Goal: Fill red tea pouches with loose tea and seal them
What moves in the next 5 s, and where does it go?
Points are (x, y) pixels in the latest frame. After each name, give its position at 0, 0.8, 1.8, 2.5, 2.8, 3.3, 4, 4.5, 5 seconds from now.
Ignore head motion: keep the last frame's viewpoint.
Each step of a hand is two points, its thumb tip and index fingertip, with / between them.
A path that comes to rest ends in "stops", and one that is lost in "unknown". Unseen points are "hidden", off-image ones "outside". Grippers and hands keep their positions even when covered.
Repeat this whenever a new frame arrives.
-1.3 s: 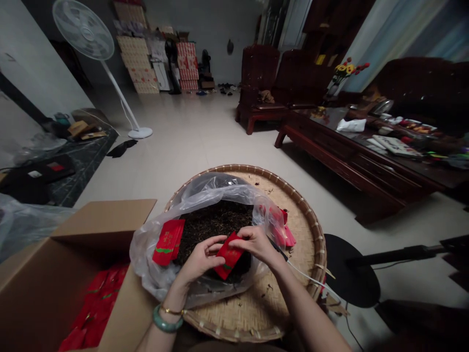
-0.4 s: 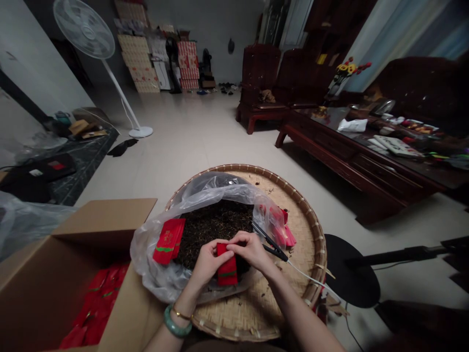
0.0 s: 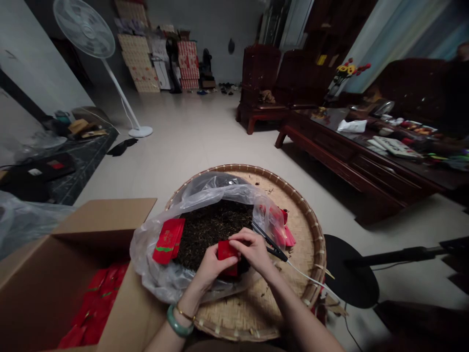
black corded heat sealer: (270, 244) (270, 244) (270, 244) (262, 238) (246, 248) (244, 241) (244, 238) (244, 238) (258, 235)
left hand: (238, 259)/(235, 252) (233, 260)/(229, 261) (243, 262)/(243, 263) (236, 251)/(235, 249) (239, 261)/(238, 256) (240, 265)/(238, 261) (224, 242)/(236, 249) (220, 237)/(235, 251) (220, 237)/(236, 254)
right hand: (230, 240)/(228, 240) (231, 249)/(231, 252) (228, 246)/(228, 251) (255, 244)/(253, 227) (241, 255)/(233, 240) (239, 244)/(234, 237) (237, 241)/(231, 238) (238, 241)/(232, 234) (251, 235)/(252, 223)

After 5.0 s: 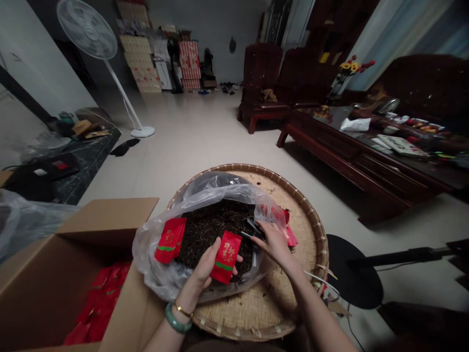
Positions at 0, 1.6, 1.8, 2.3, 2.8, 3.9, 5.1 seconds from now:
red tea pouch with green stripe: (226, 257) hidden (118, 298) (137, 303) (155, 309) (158, 308) hidden
red tea pouch with green stripe: (170, 240) (170, 240) (170, 240) (172, 241) (173, 240) (232, 244) (218, 267)
black corded heat sealer: (259, 235) (266, 243) stops
left hand: (221, 237)/(238, 253) (221, 242)/(222, 235) (185, 232)/(187, 222) (174, 233)/(173, 232) (174, 234)/(174, 232) (147, 321)/(153, 297) (219, 255)/(222, 248)
right hand: (252, 235)/(253, 223) (203, 260)/(203, 221) (215, 245)/(211, 235) (223, 247)/(220, 243) (220, 250)/(218, 246) (240, 232)/(237, 225) (226, 253)/(223, 239)

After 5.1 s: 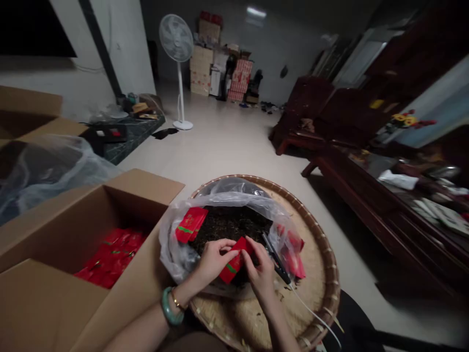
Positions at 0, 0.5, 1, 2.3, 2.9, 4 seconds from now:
red tea pouch with green stripe: (234, 260) (245, 254) (247, 244) (240, 249) (224, 236) (221, 233)
left hand: (236, 251)/(240, 246) (241, 249)/(244, 248) (237, 248)/(240, 247) (231, 256)/(236, 245) (222, 244)/(218, 230) (221, 241)/(215, 228)
right hand: (245, 251)/(244, 238) (248, 248)/(248, 249) (255, 248)/(252, 247) (257, 242)/(244, 251) (234, 250)/(226, 238) (240, 238)/(238, 227)

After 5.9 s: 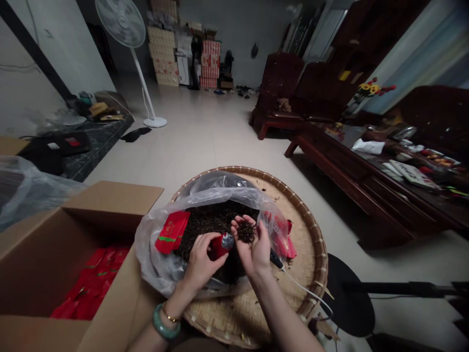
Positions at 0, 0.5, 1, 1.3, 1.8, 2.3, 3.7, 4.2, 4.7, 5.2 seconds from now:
red tea pouch with green stripe: (221, 246) (220, 246) (218, 246) (212, 244) (206, 243) (207, 243) (214, 247) (214, 248) (213, 249) (221, 255)
left hand: (223, 252)/(222, 237) (224, 251)/(222, 234) (223, 250)/(221, 234) (219, 247)/(214, 232) (213, 244)/(208, 229) (215, 245)/(211, 230) (219, 250)/(217, 235) (218, 251)/(217, 236) (218, 250)/(215, 236) (222, 256)/(222, 239)
right hand: (258, 219)/(247, 218) (255, 222)/(239, 220) (248, 233)/(228, 225) (255, 223)/(243, 220) (221, 252)/(218, 238) (232, 238)/(231, 235) (224, 246)/(221, 247) (226, 238)/(223, 225) (220, 246)/(216, 240) (230, 241)/(224, 241)

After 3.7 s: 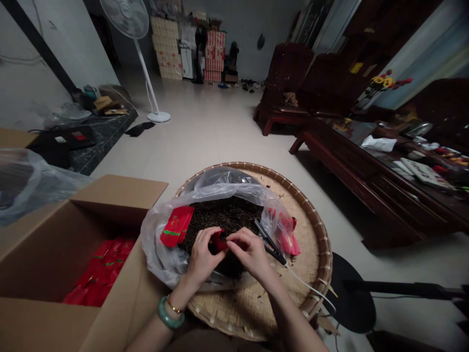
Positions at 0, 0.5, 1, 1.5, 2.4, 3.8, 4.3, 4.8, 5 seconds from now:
red tea pouch with green stripe: (218, 242) (218, 243) (218, 244) (225, 250) (226, 251) (224, 257) (225, 261) stops
left hand: (223, 245)/(221, 231) (222, 246)/(221, 231) (222, 246)/(219, 231) (226, 251)/(226, 235) (228, 263)/(227, 257) (224, 242)/(220, 249) (226, 245)/(226, 248) (236, 258)/(232, 244) (240, 261)/(234, 254)
right hand: (229, 242)/(225, 242) (231, 234)/(228, 221) (225, 242)/(221, 235) (234, 237)/(228, 237) (230, 240)/(229, 239) (222, 258)/(228, 249) (231, 243)/(232, 249) (231, 246)/(230, 250) (237, 242)/(235, 246)

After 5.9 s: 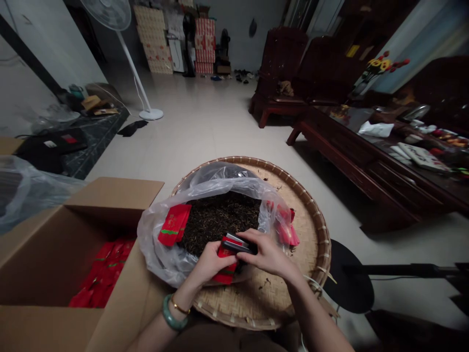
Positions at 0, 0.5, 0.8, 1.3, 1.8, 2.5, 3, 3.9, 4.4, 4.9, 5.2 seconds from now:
red tea pouch with green stripe: (226, 262) (227, 258) (227, 252) (227, 253) (228, 249) (225, 254) (226, 260) hidden hidden hidden hidden
red tea pouch with green stripe: (174, 225) (174, 225) (174, 225) (174, 225) (174, 225) (174, 225) (174, 225) (179, 220) (211, 230) (225, 246) (225, 248)
black corded heat sealer: (244, 245) (245, 235) (246, 231) (246, 233) (260, 226) (270, 239) stops
left hand: (239, 260)/(237, 251) (236, 265)/(233, 255) (234, 262)/(231, 255) (235, 261)/(232, 253) (234, 259)/(231, 252) (231, 240)/(231, 236) (226, 236)/(232, 241) (179, 223)/(177, 215) (209, 240)/(213, 238) (222, 244)/(222, 238) (223, 244)/(224, 240)
right hand: (239, 255)/(232, 238) (238, 238)/(232, 232) (241, 233)/(236, 224) (238, 238)/(235, 228) (248, 229)/(246, 219) (234, 237)/(233, 245) (233, 239)/(234, 248) (250, 229)/(240, 233) (238, 232)/(232, 227) (236, 238)/(231, 225) (237, 237)/(233, 232)

